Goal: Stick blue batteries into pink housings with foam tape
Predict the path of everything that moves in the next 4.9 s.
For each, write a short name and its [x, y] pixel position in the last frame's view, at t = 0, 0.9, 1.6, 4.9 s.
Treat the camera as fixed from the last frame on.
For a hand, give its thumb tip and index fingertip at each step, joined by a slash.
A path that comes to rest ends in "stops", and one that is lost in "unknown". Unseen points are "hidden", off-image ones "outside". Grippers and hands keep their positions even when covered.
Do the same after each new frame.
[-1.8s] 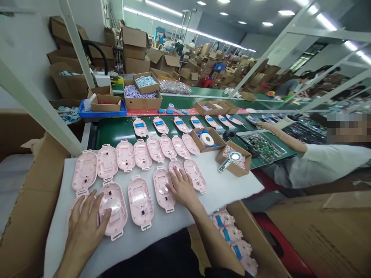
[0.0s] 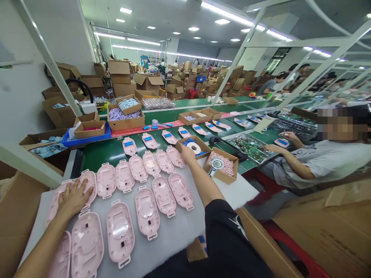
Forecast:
right hand: [183, 152]/[180, 143] [163, 159]/[164, 152] [128, 174]/[129, 164] [185, 226]/[179, 225]

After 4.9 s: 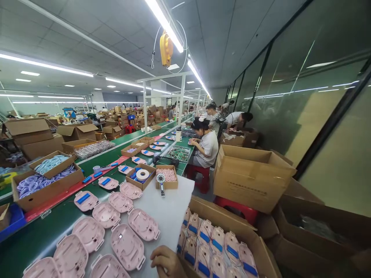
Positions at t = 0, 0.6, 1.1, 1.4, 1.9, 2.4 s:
right hand: [157, 265]/[150, 270] [149, 277]/outside outside outside outside outside

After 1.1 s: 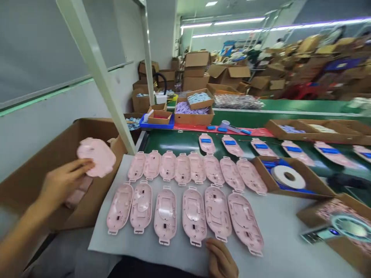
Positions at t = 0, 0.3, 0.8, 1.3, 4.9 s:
pink plastic housing: hidden [123, 172] [116, 177] [157, 228] [169, 165]
right hand: [213, 248]/[206, 248] [212, 248]/[205, 249] [205, 249]/[199, 248] [165, 234]/[155, 234] [126, 236]/[124, 211]

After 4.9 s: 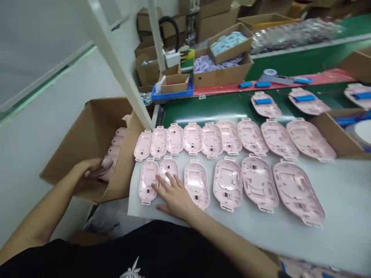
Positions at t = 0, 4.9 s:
pink plastic housing: [298, 192] [288, 177]
right hand: [159, 208]/[152, 187] [280, 187]/[278, 177]

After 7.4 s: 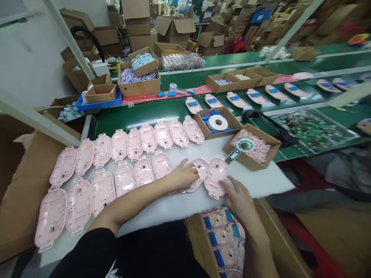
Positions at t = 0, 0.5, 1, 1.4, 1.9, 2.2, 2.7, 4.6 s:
pink plastic housing: [78, 205] [78, 205] [78, 205] [78, 205] [78, 205] [75, 202] [71, 206] [68, 204]
pink plastic housing: [196, 175] [208, 178] [187, 167] [185, 165] stops
pink plastic housing: [216, 177] [238, 195] [200, 162] [204, 170] stops
pink plastic housing: [145, 173] [145, 173] [145, 173] [146, 178] [149, 201] [144, 182] [140, 181] [146, 180]
white foam tape roll: [218, 122] [218, 122] [218, 122] [218, 122] [218, 122] [218, 122] [218, 122] [200, 113]
left hand: [193, 180]/[194, 180] [194, 178]/[198, 180] [183, 162]/[185, 162] [149, 201]/[152, 197] [115, 198]/[115, 187] [76, 229]/[79, 224] [58, 237]/[71, 227] unknown
right hand: [227, 192]/[219, 182] [231, 199]/[232, 202] [195, 163]/[195, 161] [183, 193]/[179, 187] [158, 210]/[147, 203] [154, 198]/[143, 189] [135, 196]/[134, 190] [200, 125]/[203, 118]

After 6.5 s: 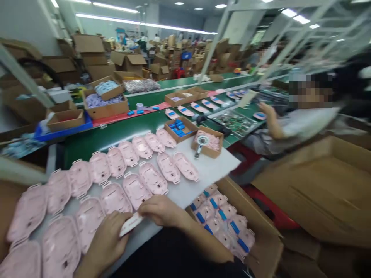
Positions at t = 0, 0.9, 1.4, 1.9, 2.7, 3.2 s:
white foam tape roll: [131, 224] hidden hidden hidden [124, 241] [124, 232]
blue battery: hidden [174, 122] [175, 124] [173, 120] [131, 222] [136, 218]
right hand: [143, 212]/[137, 215] [169, 128]/[171, 127] [169, 128]/[173, 128] [174, 116]/[173, 120] [134, 234]/[119, 215] [136, 227]/[133, 210]

